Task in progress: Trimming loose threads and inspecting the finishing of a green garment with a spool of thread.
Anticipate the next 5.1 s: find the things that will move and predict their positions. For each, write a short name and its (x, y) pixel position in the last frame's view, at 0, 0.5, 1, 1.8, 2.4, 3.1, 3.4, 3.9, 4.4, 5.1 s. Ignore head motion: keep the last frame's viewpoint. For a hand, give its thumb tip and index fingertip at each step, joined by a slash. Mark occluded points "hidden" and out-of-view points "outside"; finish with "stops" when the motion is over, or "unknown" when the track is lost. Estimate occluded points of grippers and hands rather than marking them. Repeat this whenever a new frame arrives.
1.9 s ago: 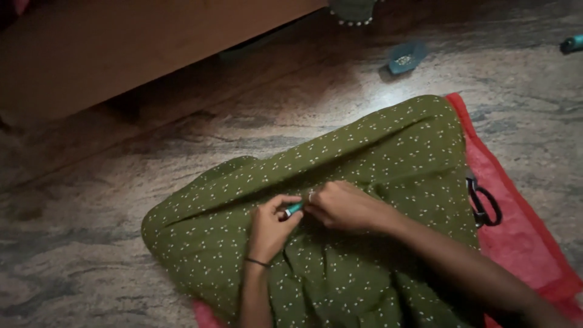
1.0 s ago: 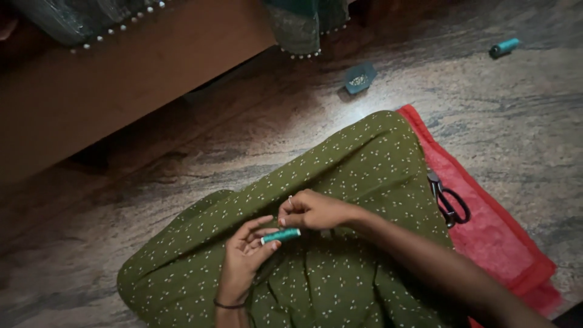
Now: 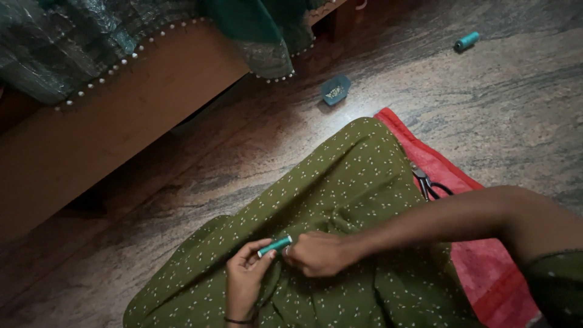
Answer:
teal green thread spool: (274, 246) (269, 249) (264, 256) (253, 241) (263, 251) (266, 252) (259, 253) (266, 253) (277, 260) (286, 254)
left hand: (270, 253)/(269, 240) (265, 256)/(255, 240) (266, 259)/(253, 241) (248, 250)/(238, 239) (258, 260)/(248, 250) (260, 261)/(251, 250) (264, 258)/(253, 246) (259, 263)/(250, 249) (280, 263)/(273, 250) (280, 261)/(273, 252)
right hand: (302, 264)/(298, 262) (293, 262)/(291, 256) (279, 256)/(282, 246) (277, 248)/(270, 244) (273, 235)/(270, 234) (272, 226)/(270, 228) (274, 248)/(278, 248) (286, 254)/(270, 248) (291, 252)/(274, 244) (282, 230)/(285, 229)

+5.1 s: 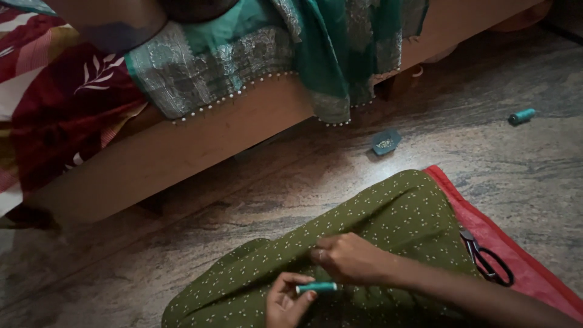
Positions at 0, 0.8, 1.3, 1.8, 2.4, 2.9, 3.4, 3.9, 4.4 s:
teal green thread spool: (316, 287) (303, 270) (284, 269) (254, 255) (268, 253) (259, 226) (283, 185) (274, 206) (287, 182)
left hand: (309, 293)/(304, 282) (297, 276)/(293, 268) (280, 275)/(276, 267) (248, 263)/(242, 256) (265, 262)/(258, 254) (257, 235)/(250, 229) (281, 190)/(272, 184) (272, 212)/(265, 204) (284, 190)/(274, 181)
right hand: (320, 261)/(322, 261) (328, 283)/(324, 277) (339, 274)/(336, 278) (339, 219)/(335, 209) (294, 266)/(286, 264) (301, 263)/(292, 278) outside (318, 261)/(308, 263) outside

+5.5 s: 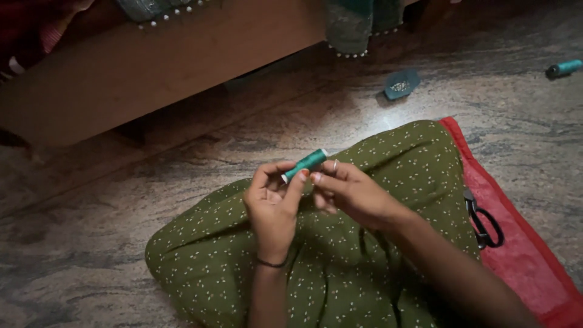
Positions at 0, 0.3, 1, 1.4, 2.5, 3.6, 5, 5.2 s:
teal green thread spool: (305, 165) (302, 170) (309, 182) (311, 191) (293, 175) (320, 207) (316, 200) (328, 216)
left hand: (299, 174)/(292, 164) (298, 178)/(291, 168) (305, 191)/(298, 176) (302, 204)/(293, 191) (281, 186)/(273, 187) (311, 211)/(308, 197) (311, 209)/(304, 204) (318, 223)/(311, 216)
right hand: (317, 177)/(307, 183) (320, 188)/(325, 192) (320, 217)/(322, 221) (329, 200)/(327, 207) (321, 212)/(325, 216) (329, 193)/(334, 206) (329, 213)/(333, 218) (335, 204)/(333, 204)

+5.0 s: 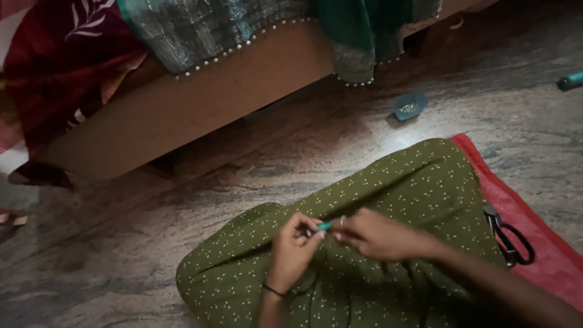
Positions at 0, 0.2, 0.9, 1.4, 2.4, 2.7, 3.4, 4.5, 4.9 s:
teal green thread spool: (326, 226) (339, 241) (311, 218) (322, 235) (327, 248) (323, 235) (261, 207) (295, 235) (319, 237)
left hand: (322, 235)/(315, 230) (329, 249)/(322, 242) (310, 228)/(296, 223) (317, 243)/(307, 229) (318, 254)/(310, 249) (316, 244)/(309, 240) (258, 218)/(252, 217) (292, 242)/(279, 222) (312, 245)/(303, 225)
right hand: (340, 238)/(344, 243) (345, 229)/(343, 229) (339, 247)/(347, 253) (342, 255)/(339, 257) (340, 233)/(340, 238) (349, 252)/(352, 259) (378, 288)/(384, 282) (317, 257)/(319, 260) (339, 222)/(335, 224)

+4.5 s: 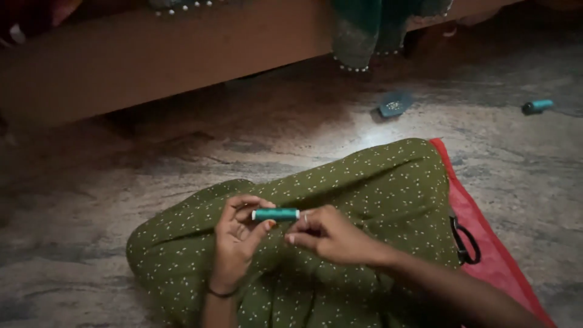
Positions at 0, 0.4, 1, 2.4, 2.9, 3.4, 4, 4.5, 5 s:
teal green thread spool: (275, 214) (298, 219) (287, 214) (299, 216) (302, 210) (303, 218) (294, 208) (301, 209) (300, 214)
left hand: (270, 221)/(260, 198) (290, 226)/(283, 205) (277, 218)/(271, 204) (291, 223)/(285, 209) (304, 218)/(303, 200) (309, 225)/(310, 209) (292, 216)/(278, 187) (299, 218)/(291, 197) (297, 221)/(288, 202)
right hand: (292, 239)/(293, 242) (319, 208)/(315, 209) (333, 203)/(328, 203) (314, 205)/(309, 207) (322, 215)/(314, 212) (319, 220)/(313, 220) (320, 219)/(311, 219) (319, 192)/(313, 194) (315, 198)/(309, 202)

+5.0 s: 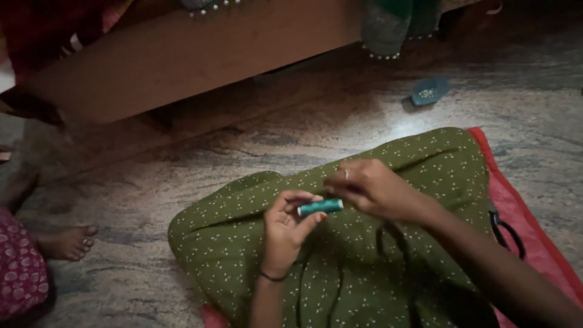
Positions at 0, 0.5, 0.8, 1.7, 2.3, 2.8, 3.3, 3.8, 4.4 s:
teal green thread spool: (321, 208) (315, 209) (321, 227) (311, 218) (315, 222) (317, 217) (315, 212) (317, 214) (315, 231)
left hand: (318, 215)/(309, 196) (312, 217)/(304, 201) (318, 231)/(311, 218) (317, 223)/(309, 210) (313, 227)/(294, 222) (313, 222)/(294, 219) (313, 219)/(296, 217) (315, 221)/(299, 220) (313, 235)/(297, 226)
right hand: (335, 191)/(330, 195) (335, 206)/(330, 201) (338, 216)/(327, 214) (342, 222)/(334, 223) (338, 221)/(336, 224) (333, 203)/(329, 205) (334, 215)/(332, 216) (349, 233)/(344, 235) (346, 253)/(340, 249)

